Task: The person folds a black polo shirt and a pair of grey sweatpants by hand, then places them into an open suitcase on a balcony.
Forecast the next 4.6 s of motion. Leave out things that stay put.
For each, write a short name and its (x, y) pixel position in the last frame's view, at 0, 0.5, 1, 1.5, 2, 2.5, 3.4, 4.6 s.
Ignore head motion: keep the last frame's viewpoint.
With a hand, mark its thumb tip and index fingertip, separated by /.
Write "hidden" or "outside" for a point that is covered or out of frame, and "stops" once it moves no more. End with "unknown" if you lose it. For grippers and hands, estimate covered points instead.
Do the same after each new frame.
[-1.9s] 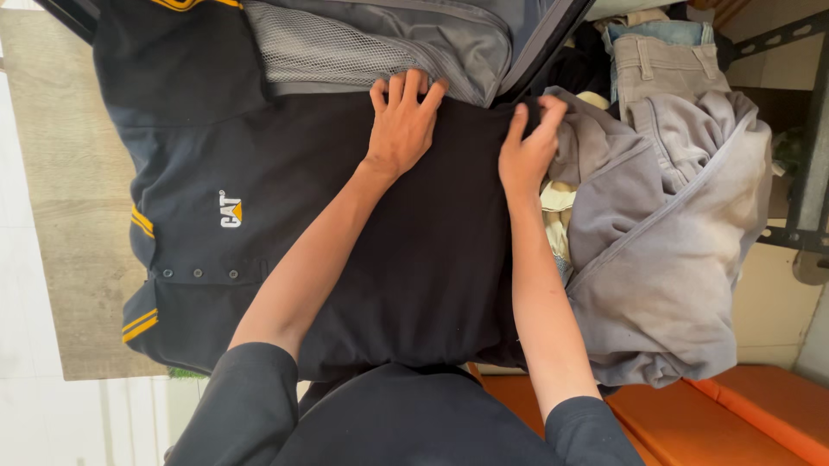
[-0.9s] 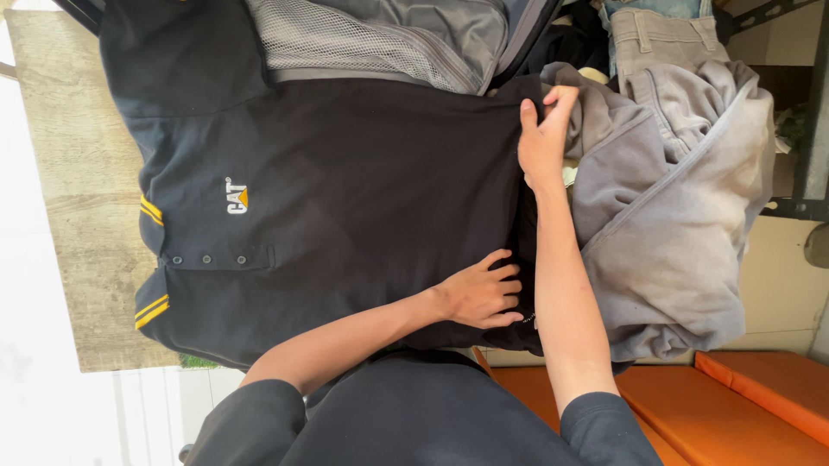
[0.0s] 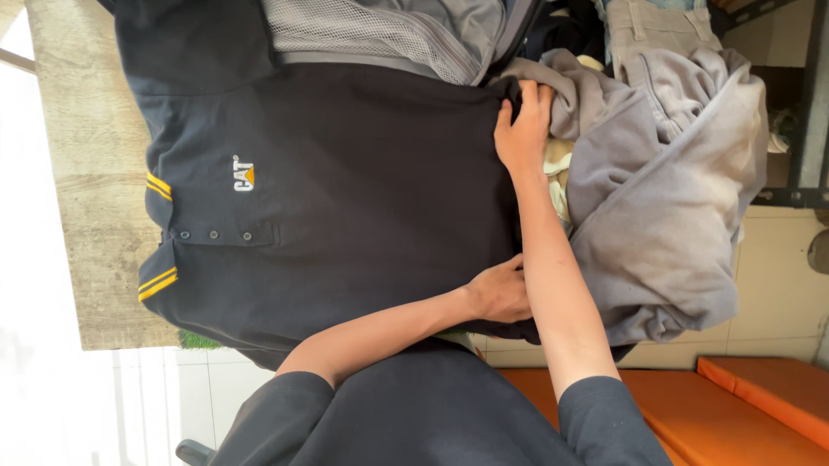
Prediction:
black polo shirt with yellow trim: (337, 194) (338, 212) (340, 229) (347, 217) (346, 228) (343, 253) (352, 252) (350, 247)
left hand: (535, 305)/(541, 294) (520, 367)/(523, 359) (486, 383)/(481, 359) (456, 341)/(444, 326) (473, 373)/(481, 363) (478, 388)/(487, 389) (487, 396)/(493, 400) (487, 391)/(485, 393)
right hand: (506, 102)/(518, 84) (512, 221)/(527, 192) (496, 306)/(527, 284) (505, 339)/(519, 342) (479, 333)/(457, 321) (519, 314)/(485, 292) (533, 293)/(517, 276) (489, 311)/(503, 279)

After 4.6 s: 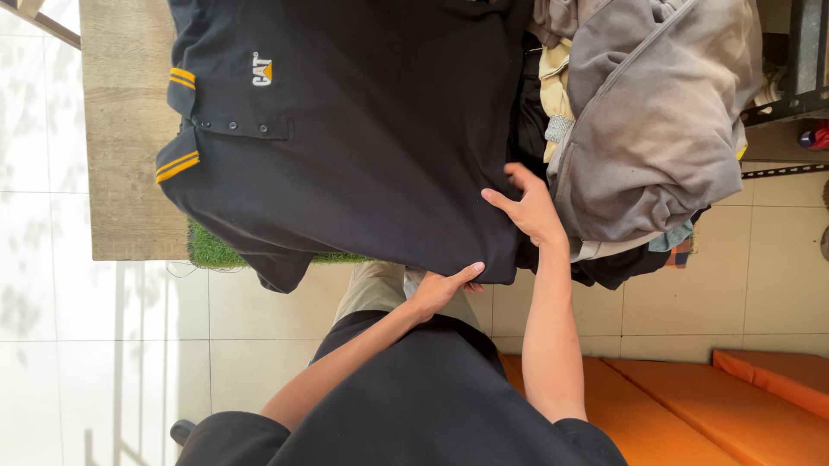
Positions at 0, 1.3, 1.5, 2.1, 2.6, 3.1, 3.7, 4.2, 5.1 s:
black polo shirt with yellow trim: (356, 119) (351, 123) (355, 122) (373, 134) (363, 148) (363, 161) (370, 139) (352, 121) (358, 68)
left hand: (480, 266)/(479, 278) (366, 248)/(371, 240) (343, 241)/(349, 238) (311, 256)/(335, 252) (269, 277)/(290, 265) (245, 292)/(270, 274) (237, 258)/(227, 242) (208, 196)/(195, 186) (225, 36)/(209, 41)
right hand: (485, 194)/(500, 168) (498, 238)/(526, 233) (475, 267)/(498, 263) (391, 245)/(392, 234) (395, 257)/(396, 245) (468, 256)/(467, 240) (517, 233)/(512, 221) (537, 203)/(533, 197) (541, 89)/(546, 98)

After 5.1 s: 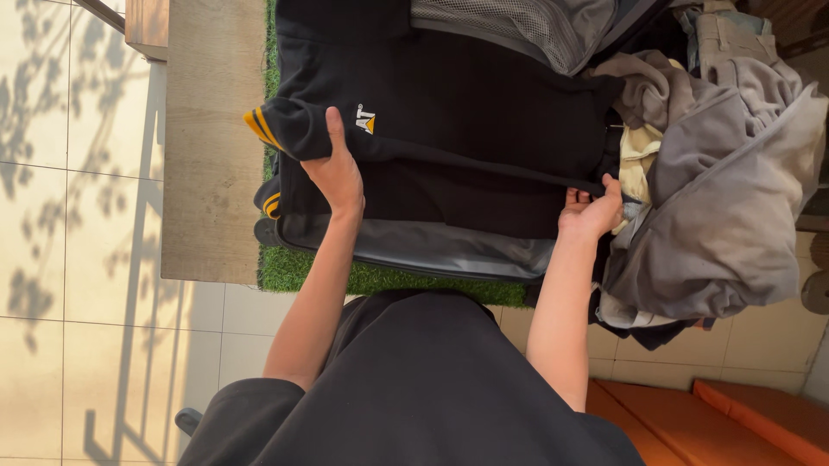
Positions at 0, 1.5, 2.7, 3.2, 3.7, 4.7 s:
black polo shirt with yellow trim: (447, 142) (419, 120) (395, 100) (393, 91) (395, 93) (437, 130)
left hand: (336, 113)/(309, 107) (266, 146)/(261, 152) (279, 60)/(275, 66) (274, 28)/(269, 43) (269, 33)/(257, 30) (449, 124)/(443, 120)
right hand: (610, 177)/(612, 183) (364, 91)/(374, 86) (362, 26)/(373, 20) (355, 20)/outside (356, 25)/outside (525, 139)/(538, 140)

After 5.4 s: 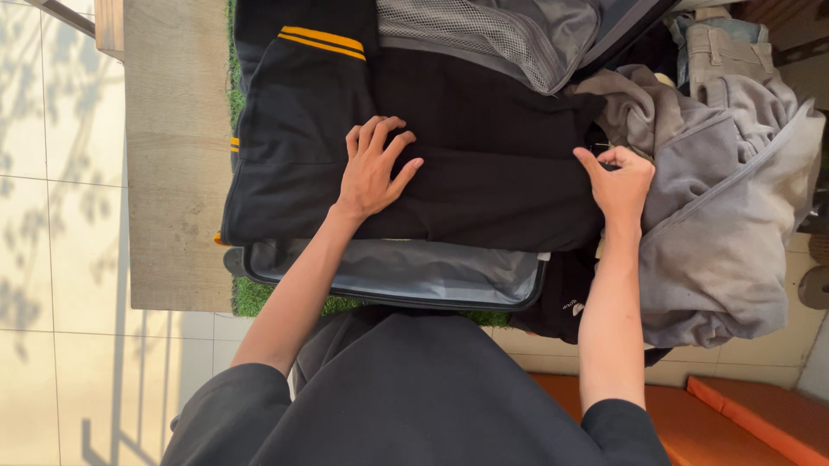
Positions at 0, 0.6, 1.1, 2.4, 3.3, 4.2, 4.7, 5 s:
black polo shirt with yellow trim: (414, 153) (409, 157) (400, 172) (404, 178) (402, 170) (360, 145) (361, 139) (361, 136)
left hand: (418, 162)/(409, 140) (412, 178)/(406, 168) (407, 260)/(410, 272) (332, 238)/(346, 251) (256, 234)/(277, 227) (266, 198)/(272, 212) (219, 141)/(216, 139) (206, 141)/(206, 137)
right hand: (577, 148)/(597, 164) (565, 179)/(580, 179) (489, 261)/(481, 264) (568, 251)/(558, 235) (577, 250)/(588, 254) (368, 151)/(369, 138) (374, 118)/(382, 124) (363, 114)/(367, 120)

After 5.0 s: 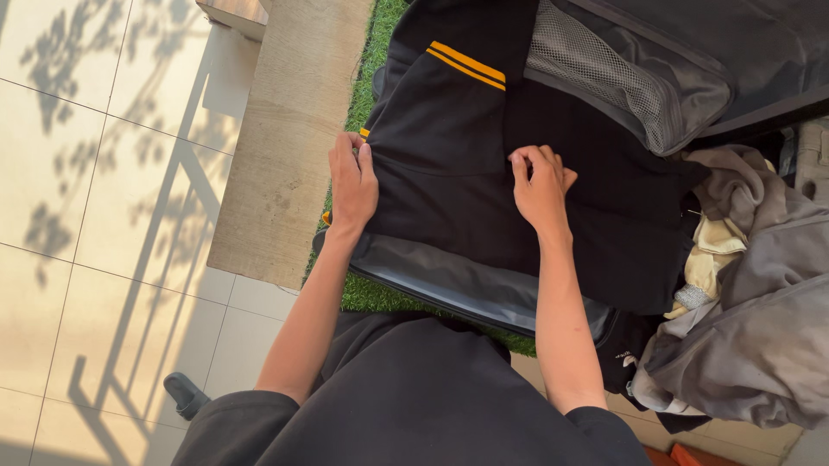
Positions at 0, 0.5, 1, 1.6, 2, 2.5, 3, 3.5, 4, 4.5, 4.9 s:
black polo shirt with yellow trim: (512, 179) (513, 169) (504, 161) (503, 165) (502, 168) (502, 174) (498, 184) (503, 186) (521, 197) (545, 193) (551, 185)
left hand: (365, 146)/(362, 140) (373, 96)/(371, 103) (407, 71)/(388, 71) (400, 80)/(395, 32) (397, 101)/(397, 74) (366, 165)/(377, 166) (411, 167)/(419, 142) (427, 174)/(420, 140) (436, 189)/(457, 152) (544, 170)/(552, 146) (575, 120)/(590, 91)
right hand: (513, 156)/(511, 161) (483, 109)/(498, 103) (470, 79)/(481, 66) (465, 81)/(473, 59) (471, 107)/(470, 89) (452, 193)/(444, 184) (420, 184)/(418, 157) (452, 194)/(485, 160) (526, 220)/(561, 193) (616, 229)/(639, 211) (680, 197)/(695, 181)

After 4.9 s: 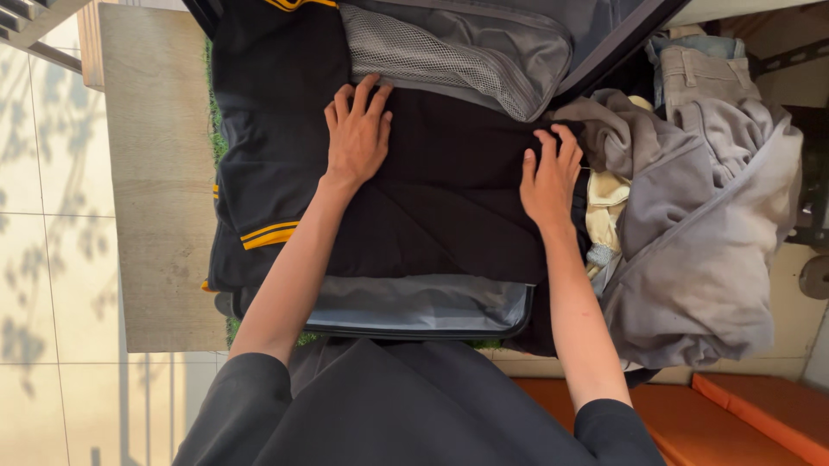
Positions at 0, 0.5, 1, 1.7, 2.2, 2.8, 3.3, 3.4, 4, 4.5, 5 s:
black polo shirt with yellow trim: (395, 184) (394, 188) (400, 197) (378, 234) (380, 237) (390, 233) (385, 223) (385, 223) (388, 225) (384, 220) (390, 225)
left hand: (387, 115)/(387, 84) (382, 106)/(381, 97) (362, 127)/(354, 112) (336, 210)/(333, 200) (362, 246)/(370, 231) (430, 248)/(434, 238) (433, 243)/(434, 237) (433, 242)/(434, 235) (464, 237)/(465, 214) (529, 220)/(545, 207) (516, 252)/(542, 237)
right hand: (528, 153)/(538, 133) (542, 138)/(547, 124) (563, 156)/(572, 143) (553, 234)/(553, 230) (546, 276)/(556, 260) (454, 252)/(458, 234) (510, 218)/(521, 197) (521, 211)/(530, 196) (519, 225)/(537, 202) (513, 243)/(530, 218) (570, 247)/(582, 226)

